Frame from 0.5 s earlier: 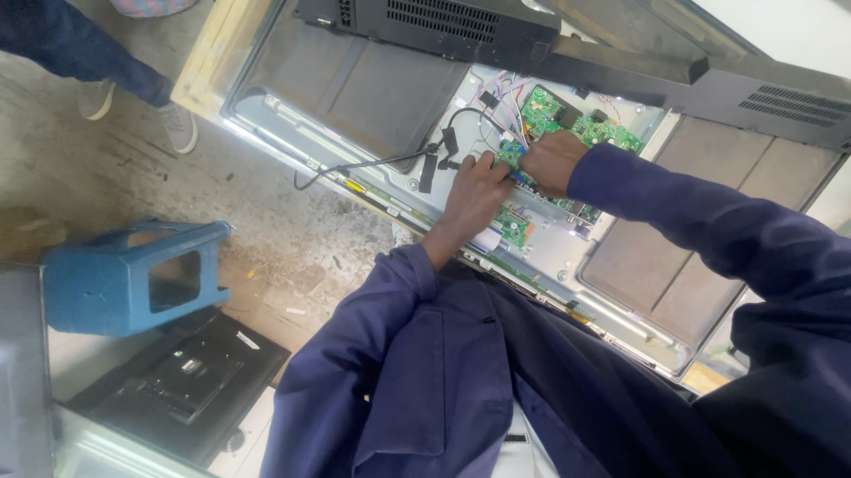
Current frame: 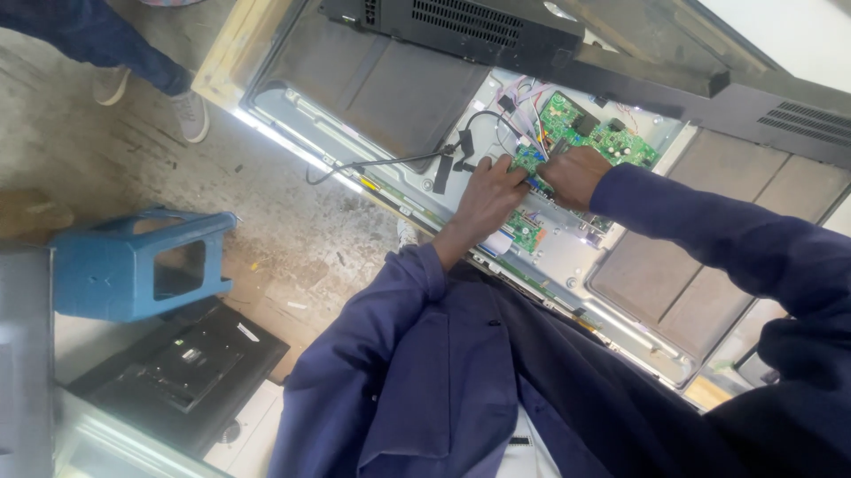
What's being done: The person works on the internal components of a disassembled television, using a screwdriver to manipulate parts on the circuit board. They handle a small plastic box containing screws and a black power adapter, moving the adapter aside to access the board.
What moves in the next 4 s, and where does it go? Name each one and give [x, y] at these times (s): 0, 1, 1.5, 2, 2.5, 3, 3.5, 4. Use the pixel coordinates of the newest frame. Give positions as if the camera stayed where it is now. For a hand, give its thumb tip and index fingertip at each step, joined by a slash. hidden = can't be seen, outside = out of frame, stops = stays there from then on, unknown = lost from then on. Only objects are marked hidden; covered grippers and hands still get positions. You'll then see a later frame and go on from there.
thin multicolored wire harness with connector: [543, 141] [544, 144] [534, 119] [543, 136] [546, 136] [561, 118] [551, 127] [551, 127]
left hand: [520, 189]/[523, 191] [522, 191]/[522, 192] [519, 188]/[519, 192] [518, 189]/[523, 191] [519, 190]/[522, 193] [519, 190]/[523, 193] [514, 188]/[526, 189] [459, 228]/[469, 216]
right hand: [560, 194]/[563, 185] [546, 187]/[551, 181] [544, 164]/[548, 158] [561, 168]/[565, 160] [556, 172]/[560, 167] [573, 151]/[581, 149] [617, 100]/[642, 51] [644, 81]/[655, 45]

